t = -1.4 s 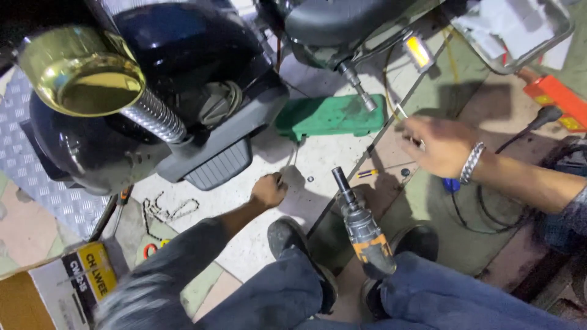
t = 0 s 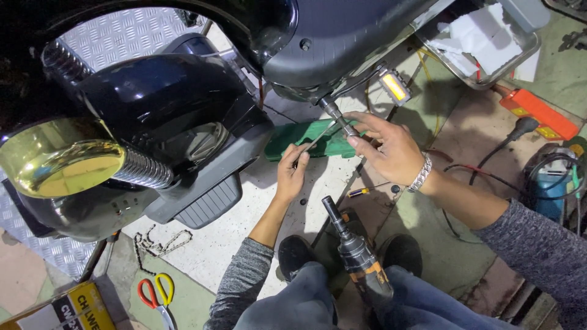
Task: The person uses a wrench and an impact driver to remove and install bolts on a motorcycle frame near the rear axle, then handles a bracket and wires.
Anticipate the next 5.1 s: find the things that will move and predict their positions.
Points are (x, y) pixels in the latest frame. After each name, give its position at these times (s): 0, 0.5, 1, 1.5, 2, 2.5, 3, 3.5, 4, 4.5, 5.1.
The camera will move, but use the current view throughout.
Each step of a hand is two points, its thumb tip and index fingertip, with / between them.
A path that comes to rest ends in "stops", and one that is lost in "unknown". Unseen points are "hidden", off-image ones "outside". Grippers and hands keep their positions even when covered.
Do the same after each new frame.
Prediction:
silver combination wrench: (312, 145) (306, 150) (410, 86) (282, 155) (310, 138) (297, 156) (295, 160) (294, 162) (328, 130) (309, 142) (299, 146)
steel cylindrical crank puller: (341, 121) (343, 123) (343, 122) (342, 121) (340, 118) (336, 120) (329, 106) (338, 124) (349, 120) stops
black pedal with crank arm and amber reflectors: (394, 87) (394, 87) (394, 87) (394, 87) (394, 87) (394, 87) (394, 87) (394, 87) (357, 115) (350, 109) (347, 126)
left hand: (307, 151)/(312, 143) (299, 164)/(297, 155) (432, 63)/(420, 50) (256, 165)/(265, 162) (292, 146)/(296, 143) (302, 155)/(306, 150) (417, 49)/(429, 42) (267, 167)/(274, 169) (306, 140)/(310, 137) (290, 148)/(298, 145) (275, 158)/(284, 156)
right hand: (352, 138)/(347, 114) (354, 139)/(350, 116) (352, 139)/(353, 159) (344, 132)/(343, 119) (345, 131)/(343, 110) (343, 126)/(340, 112) (370, 137)/(370, 149) (339, 144)/(343, 114) (345, 135)/(355, 94) (339, 121)/(342, 111) (331, 148)/(359, 90)

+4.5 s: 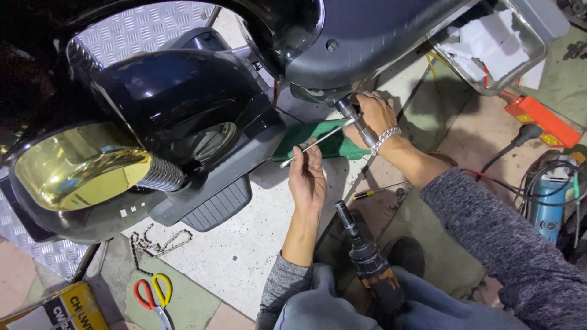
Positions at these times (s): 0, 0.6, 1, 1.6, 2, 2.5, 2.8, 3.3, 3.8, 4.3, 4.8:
silver combination wrench: (316, 142) (306, 145) (293, 153) (328, 174) (399, 165) (432, 129) (407, 122) (404, 105) (429, 88) (447, 89) (442, 66)
black pedal with crank arm and amber reflectors: (362, 110) (395, 103) stops
left hand: (297, 148)/(304, 145) (281, 158)/(290, 155) (269, 164)/(280, 161) (302, 179)/(306, 179) (353, 126)/(351, 142) (355, 148)/(359, 144) (363, 146)/(363, 146) (377, 147)/(380, 150) (380, 132)/(385, 80) (410, 97)/(434, 80) (487, 61)/(476, 74)
right hand: (347, 121)/(350, 111) (341, 149)/(372, 91) (360, 141)/(371, 133) (354, 180)/(344, 177) (396, 117)/(384, 141) (414, 128)/(415, 140) (382, 125)/(392, 133) (373, 124)/(386, 123) (381, 120)/(395, 86) (384, 121)/outside (445, 57)/(455, 84)

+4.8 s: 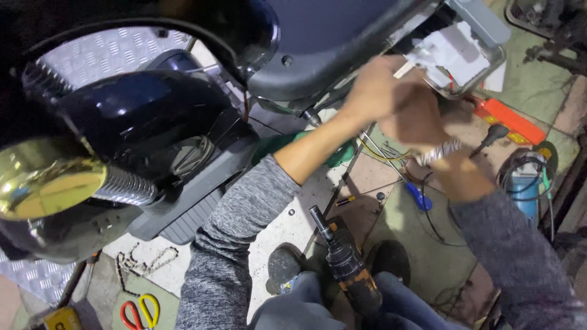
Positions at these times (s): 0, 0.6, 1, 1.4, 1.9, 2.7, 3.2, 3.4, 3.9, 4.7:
silver combination wrench: (396, 76) (264, 174) (262, 197) (273, 190) (283, 185) (284, 186) (283, 186) (284, 187) (281, 187) (273, 165)
steel cylindrical crank puller: (317, 123) (317, 123) (324, 134) (323, 133) (323, 133) (325, 134) (324, 134) (320, 126) (323, 125) (327, 132)
left hand: (427, 70)/(423, 82) (233, 181)/(251, 202) (236, 186)/(256, 210) (258, 164)/(270, 194) (271, 153)/(285, 181) (274, 153)/(287, 181) (272, 154)/(286, 182) (275, 155)/(288, 183) (272, 154)/(286, 182) (258, 170)/(265, 167)
right hand: (401, 68)/(415, 92) (361, 98)/(400, 82) (330, 154)/(331, 156) (336, 141)/(335, 150) (340, 135)/(332, 157) (321, 154)/(346, 141) (311, 147)/(336, 125) (319, 127)/(329, 136) (312, 131)/(325, 132) (324, 145)/(337, 138)

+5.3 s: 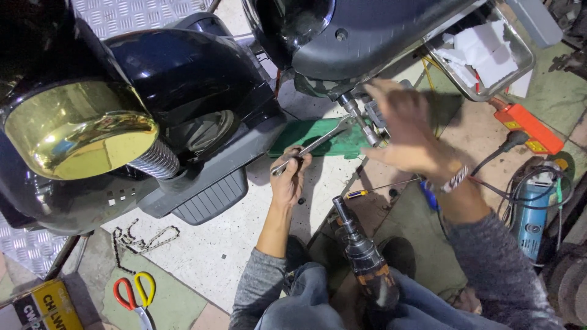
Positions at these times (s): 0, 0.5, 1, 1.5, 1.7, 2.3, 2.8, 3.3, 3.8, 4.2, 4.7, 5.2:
silver combination wrench: (310, 148) (320, 139) (326, 143) (413, 86) (436, 80) (313, 159) (313, 138) (316, 140) (325, 139) (315, 171) (341, 131) (420, 137)
black pedal with crank arm and amber reflectors: (378, 115) (379, 107) (389, 99) (392, 92) (396, 89) (407, 80) (403, 86) (384, 91) (379, 89) (389, 102) stops
left hand: (296, 158)/(299, 152) (307, 151)/(306, 146) (340, 143)/(337, 139) (452, 58)/(450, 46) (440, 94)/(440, 85) (280, 158)/(290, 157) (291, 148)/(298, 147) (293, 144)/(298, 171) (344, 129)/(333, 162) (291, 157)/(321, 184) (342, 152)/(342, 124) (362, 127)/(351, 125)
right hand: (362, 151)/(366, 86) (369, 119)/(375, 98) (364, 114)/(374, 93) (382, 111)/(376, 85) (389, 106)/(382, 87) (392, 101)/(385, 87) (383, 113)/(382, 87) (370, 107)/(369, 101) (370, 103)/(366, 90) (355, 147)/(377, 144) (387, 124)/(378, 140) (410, 144)/(417, 138)

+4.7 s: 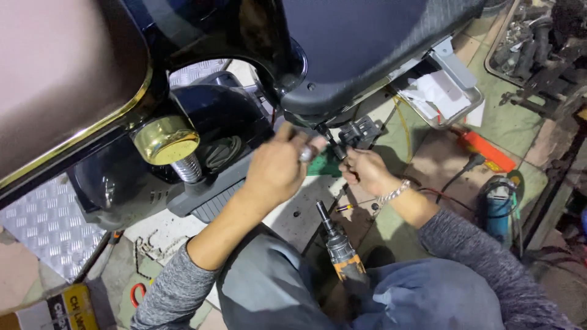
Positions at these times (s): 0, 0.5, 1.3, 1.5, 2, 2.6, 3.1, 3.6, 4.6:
silver combination wrench: (308, 148) (378, 157) (385, 146) (386, 142) (381, 140) (371, 141) (367, 134) (370, 136) (320, 173)
steel cylindrical crank puller: (335, 147) (326, 139) (330, 138) (330, 135) (333, 140) stops
black pedal with crank arm and amber reflectors: (360, 133) (360, 133) (360, 133) (360, 133) (360, 133) (360, 133) (331, 142) (300, 152) (305, 156)
left hand: (308, 162)/(309, 145) (333, 150)/(328, 148) (348, 149)/(344, 150) (351, 141)/(331, 149) (347, 149)/(345, 153) (341, 160)/(331, 152) (344, 133)/(340, 133) (303, 154)/(297, 154) (313, 147)/(305, 144)
right hand: (351, 148)/(345, 159) (370, 162)/(379, 159) (374, 149)/(377, 159) (375, 148)/(377, 151) (373, 148)/(377, 153) (375, 149)/(379, 148) (365, 140)/(368, 139) (373, 141)/(373, 137) (321, 178)/(323, 188)

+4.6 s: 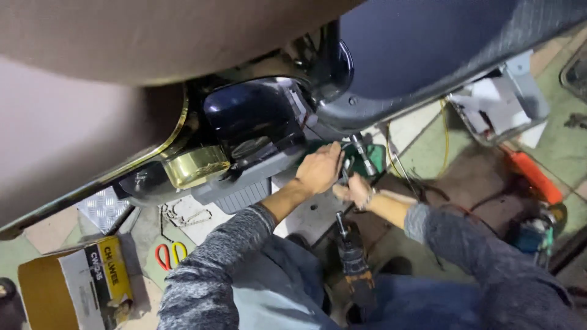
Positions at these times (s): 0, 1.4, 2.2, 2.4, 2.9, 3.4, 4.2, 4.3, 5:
silver combination wrench: (345, 174) hidden (379, 185) (381, 185) (409, 199) (421, 216) (433, 277) (428, 283) (415, 204)
steel cylindrical crank puller: (364, 157) (365, 155) (365, 159) (363, 157) (377, 179) (397, 208) (406, 278) (397, 285) (399, 182)
black pedal with crank arm and amber reflectors: (334, 160) (327, 180) (329, 182) (329, 184) (339, 202) (357, 237) (365, 283) (361, 282) (353, 215)
left hand: (344, 156)/(336, 149) (346, 151)/(339, 143) (348, 153)/(340, 145) (348, 154)/(341, 147) (366, 167)/(365, 167) (390, 190)/(384, 204) (388, 222)/(376, 253) (390, 225)/(371, 257) (400, 185)/(376, 179)
right hand: (346, 179)/(346, 190) (365, 176)/(370, 174) (382, 161)/(388, 166) (369, 164)/(362, 174) (409, 183)/(395, 206) (411, 212)/(399, 236) (412, 256)/(402, 291) (402, 261)/(403, 289) (395, 190)/(400, 188)

